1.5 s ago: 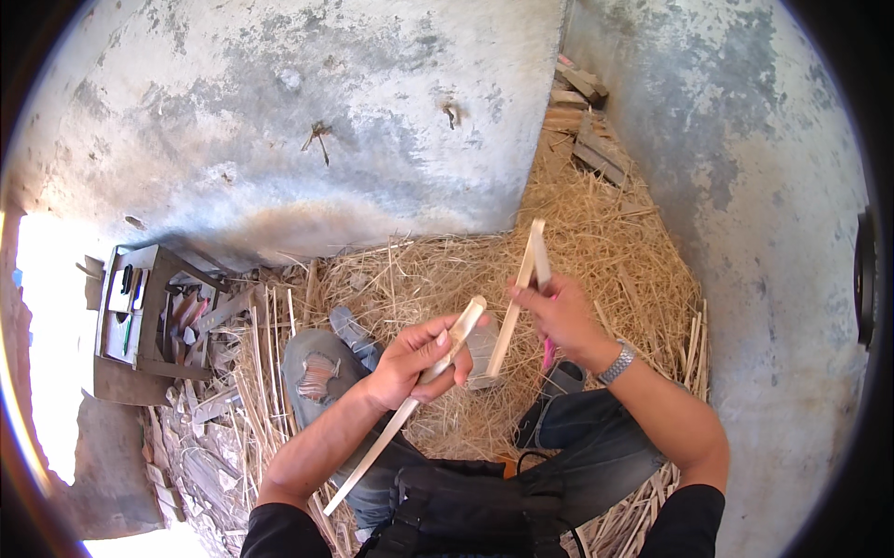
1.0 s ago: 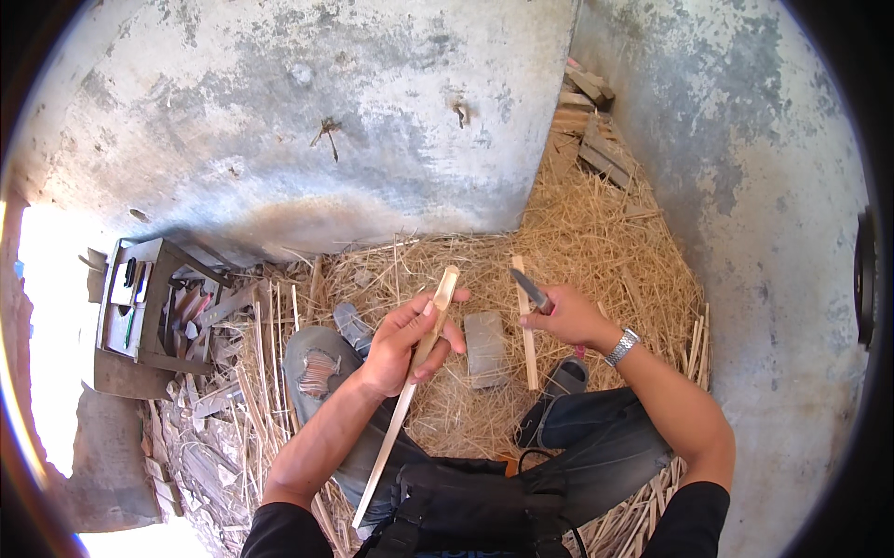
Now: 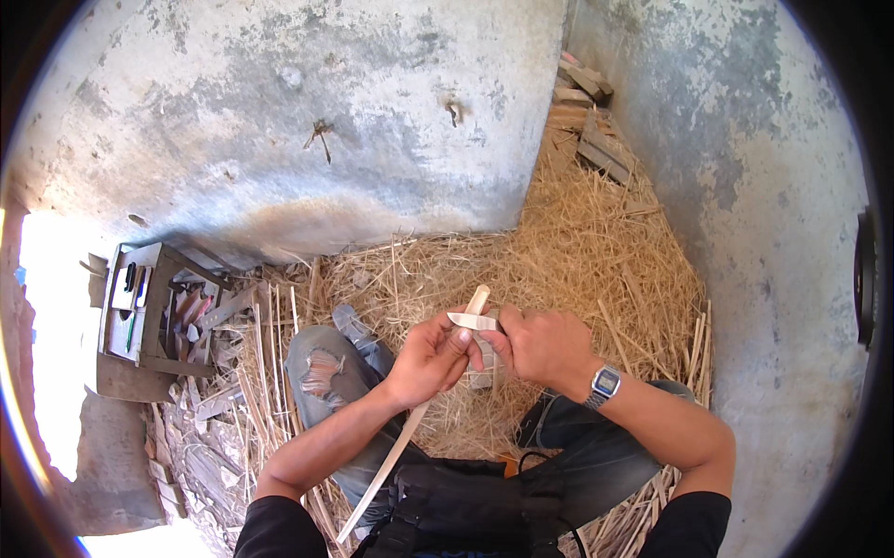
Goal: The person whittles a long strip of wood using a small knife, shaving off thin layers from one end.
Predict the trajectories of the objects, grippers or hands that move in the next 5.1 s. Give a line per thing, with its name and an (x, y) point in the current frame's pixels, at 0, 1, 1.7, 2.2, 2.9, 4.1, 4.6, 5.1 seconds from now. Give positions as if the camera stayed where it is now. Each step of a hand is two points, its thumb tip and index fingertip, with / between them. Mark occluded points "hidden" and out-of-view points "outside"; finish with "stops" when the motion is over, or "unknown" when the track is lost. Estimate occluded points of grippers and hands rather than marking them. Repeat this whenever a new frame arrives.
long pale wooden strip: (423, 405) (439, 388) (431, 399) (427, 401) (430, 395) (426, 387) (425, 402) (423, 399)
small knife with pink handle: (510, 328) (526, 293) (522, 295) (512, 314) (520, 334) (517, 292) (510, 307) (503, 331)
left hand: (466, 329)/(482, 309) (478, 330)/(491, 304) (479, 335)/(499, 315) (476, 340)/(496, 318) (477, 335)/(498, 329) (472, 334)/(478, 295) (477, 340)/(485, 305) (475, 342)/(487, 305)
right hand: (492, 332)/(514, 328) (516, 293)/(533, 305) (511, 292)/(519, 300) (499, 311)/(501, 322) (507, 313)/(527, 351) (508, 292)/(526, 307) (496, 302)/(505, 314) (486, 323)/(496, 360)

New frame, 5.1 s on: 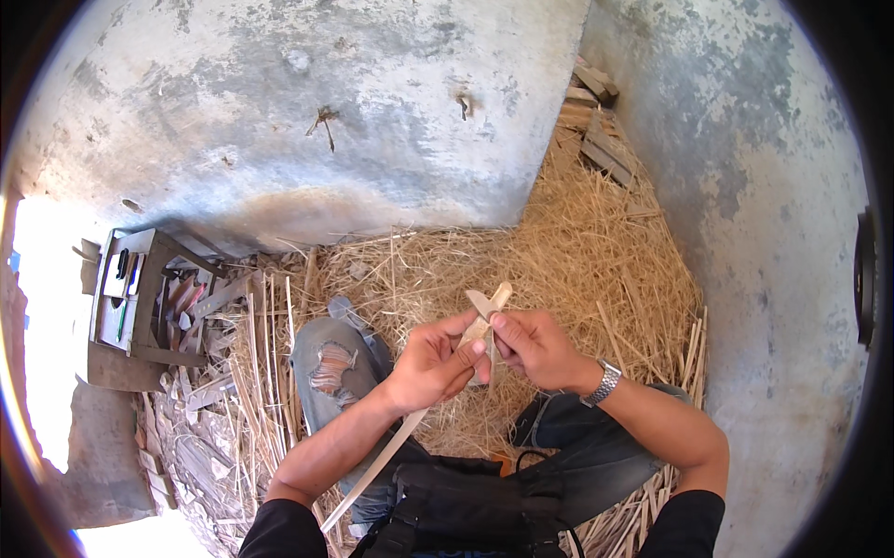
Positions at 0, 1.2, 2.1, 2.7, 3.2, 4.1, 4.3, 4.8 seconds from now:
long pale wooden strip: (426, 402) (429, 400) (431, 398) (394, 356) (429, 392) stops
small knife with pink handle: (510, 335) (521, 314) (523, 311) (496, 376) (533, 302) (536, 307) (536, 296) (513, 327)
left hand: (482, 346)/(494, 307) (471, 333)/(494, 301) (472, 327)/(482, 293) (400, 270)/(410, 254) (472, 324)/(493, 297) (478, 331)/(493, 291) (484, 336)/(494, 295) (479, 332)/(497, 299)
right hand: (493, 326)/(501, 364) (508, 307)/(508, 324) (497, 316)/(497, 331) (482, 369)/(497, 372) (524, 301)/(529, 312) (527, 301)/(529, 327) (527, 294)/(530, 305) (498, 322)/(502, 335)

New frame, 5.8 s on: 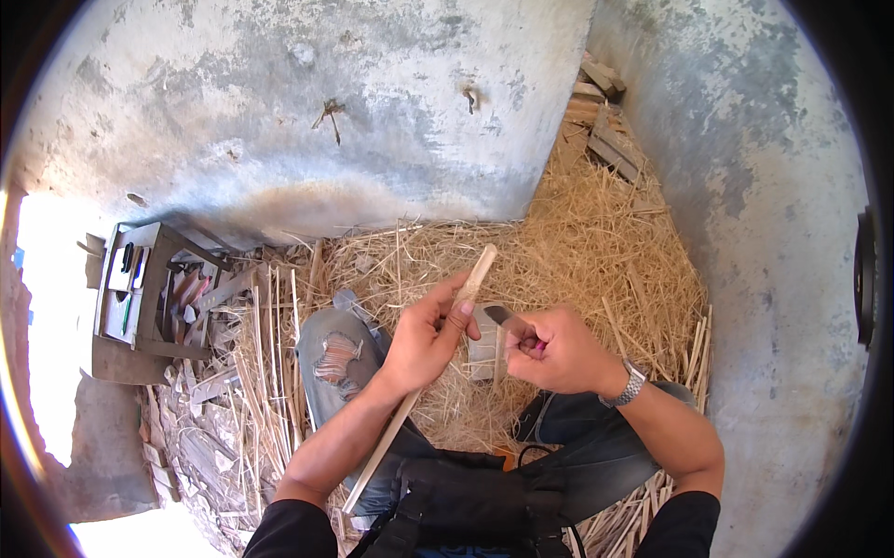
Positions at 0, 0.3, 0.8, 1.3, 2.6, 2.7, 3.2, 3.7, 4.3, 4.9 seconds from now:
long pale wooden strip: (426, 371) (433, 388) (432, 396) (441, 379) (439, 385) (440, 385) (438, 387) (401, 368) (443, 385) (435, 388)
small knife with pink handle: (520, 329) (541, 298) (529, 306) (514, 335) (523, 337) (528, 339) (540, 297) (545, 350) (538, 302) (553, 291)
left hand: (470, 307)/(470, 274) (494, 333)/(503, 297) (490, 335)/(502, 304) (492, 330)/(509, 317) (486, 343)/(504, 307) (487, 346)/(503, 306) (497, 341)/(496, 297) (420, 280)/(458, 269) (487, 322)/(500, 297) (474, 313)/(508, 310)
right hand: (507, 356)/(513, 349) (533, 294)/(539, 307) (515, 299)/(514, 316) (509, 317)/(509, 358) (514, 310)/(540, 356) (521, 305)/(546, 352) (514, 321)/(519, 322) (525, 391)/(524, 388) (507, 329)/(516, 323) (546, 287)/(548, 296)

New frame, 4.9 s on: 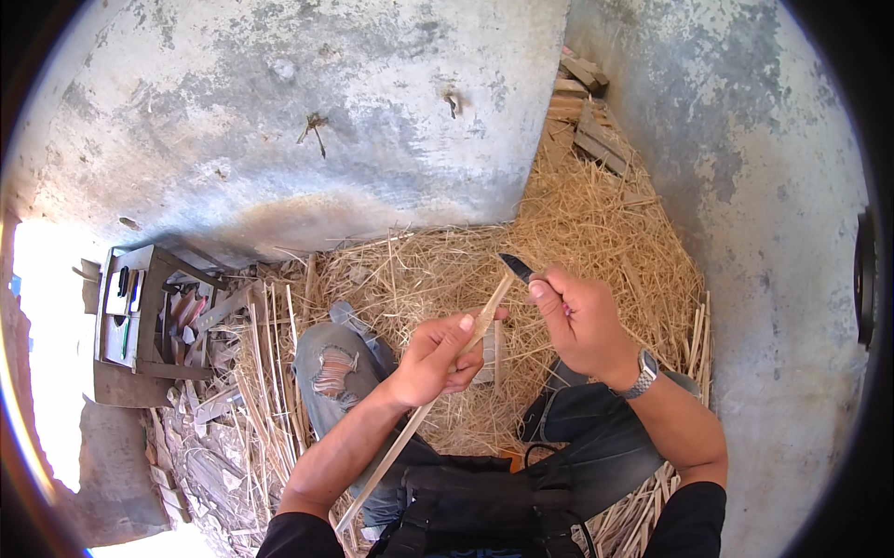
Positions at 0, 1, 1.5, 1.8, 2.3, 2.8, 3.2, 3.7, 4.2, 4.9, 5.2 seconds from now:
long pale wooden strip: (433, 395) (435, 393) (442, 389) (414, 388) (437, 401) (437, 400) (430, 410) (428, 398) (439, 390) (433, 396) (437, 397)
small knife with pink handle: (545, 290) (542, 313) (528, 303) (542, 323) (550, 282) (544, 292) (528, 305) (505, 350) (538, 295) (545, 291) (548, 285)
left hand: (467, 318)/(502, 313) (480, 338)/(499, 300) (495, 344)/(494, 304) (439, 304)/(474, 293) (477, 326)/(503, 348) (479, 329)/(511, 324) (482, 338)/(505, 321) (474, 336)/(492, 318) (494, 343)/(486, 302) (469, 326)/(498, 346) (471, 328)/(507, 336)
right hand: (538, 287)/(541, 296) (529, 298)/(524, 328) (510, 331)/(511, 328) (517, 355)/(522, 347) (510, 308)/(519, 291) (539, 285)/(544, 307) (518, 300)/(523, 319) (494, 328)/(512, 368) (505, 317)/(516, 319) (502, 321)/(519, 290) (517, 296)/(520, 298)

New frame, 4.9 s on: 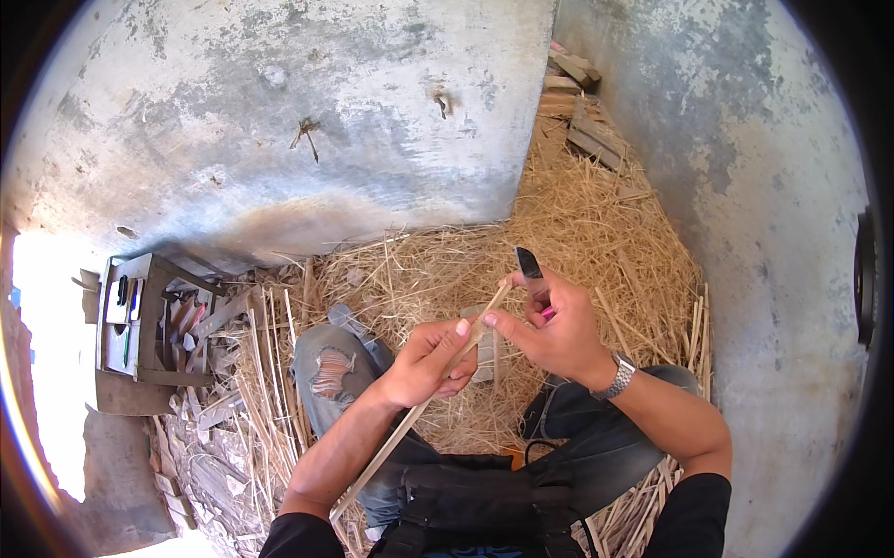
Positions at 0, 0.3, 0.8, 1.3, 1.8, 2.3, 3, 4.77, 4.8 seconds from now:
long pale wooden strip: (429, 395) (433, 395) (432, 396) (448, 384) (491, 350) (469, 337) (451, 348) (468, 337) (466, 337)
small knife with pink handle: (538, 287) (540, 281) (540, 283) (557, 264) (608, 243) (565, 269) (546, 246) (515, 319) (510, 325)
left hand: (463, 324)/(493, 343) (465, 326)/(502, 333) (460, 318)/(494, 322) (479, 336)/(503, 328) (487, 362)/(502, 347) (469, 334)/(482, 311) (467, 329)/(474, 306) (476, 345)/(478, 318) (474, 345)/(477, 319)
right hand: (495, 318)/(512, 287) (509, 293)/(513, 295) (541, 274)/(527, 298) (519, 289)/(519, 283) (581, 225)/(574, 231) (556, 259)/(556, 284) (523, 247)/(550, 261) (497, 318)/(521, 319) (491, 326)/(517, 325)

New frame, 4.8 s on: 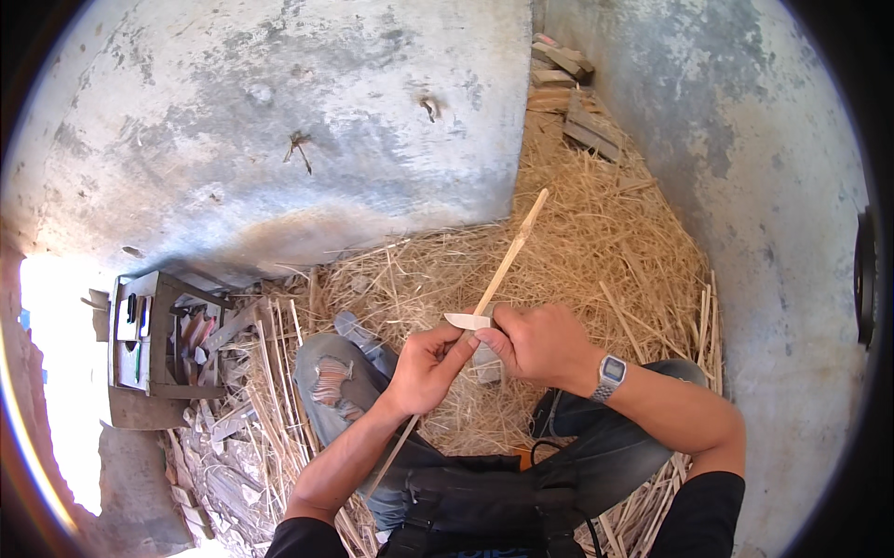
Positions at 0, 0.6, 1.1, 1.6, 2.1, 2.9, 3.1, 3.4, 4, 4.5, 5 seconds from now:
long pale wooden strip: (464, 339) (457, 340) (458, 328) (136, 232) (523, 266) (501, 224) (494, 233) (510, 244) (500, 237) (577, 252) (547, 242)
small knife with pink handle: (506, 325) (539, 233) (596, 228) (535, 274) (594, 237) (518, 313) (508, 326) (537, 268) (505, 317) (655, 184) (604, 197)
left hand: (472, 347)/(475, 320) (469, 341)/(481, 310) (449, 341)/(476, 319) (36, 338)/(48, 270) (500, 327)/(510, 291) (473, 324)/(486, 291) (470, 330)/(479, 291) (477, 351)/(485, 312) (470, 352)/(477, 310) (472, 381)/(491, 340) (481, 363)/(492, 321)
right hand: (486, 327)/(513, 325) (519, 237)/(542, 252) (604, 196)/(594, 243) (498, 296)/(508, 299) (567, 200)/(563, 220) (495, 320)/(514, 321) (484, 331)/(506, 331) (514, 271)/(534, 275) (492, 305)/(505, 303) (653, 165)/(645, 188) (596, 191)/(599, 164)

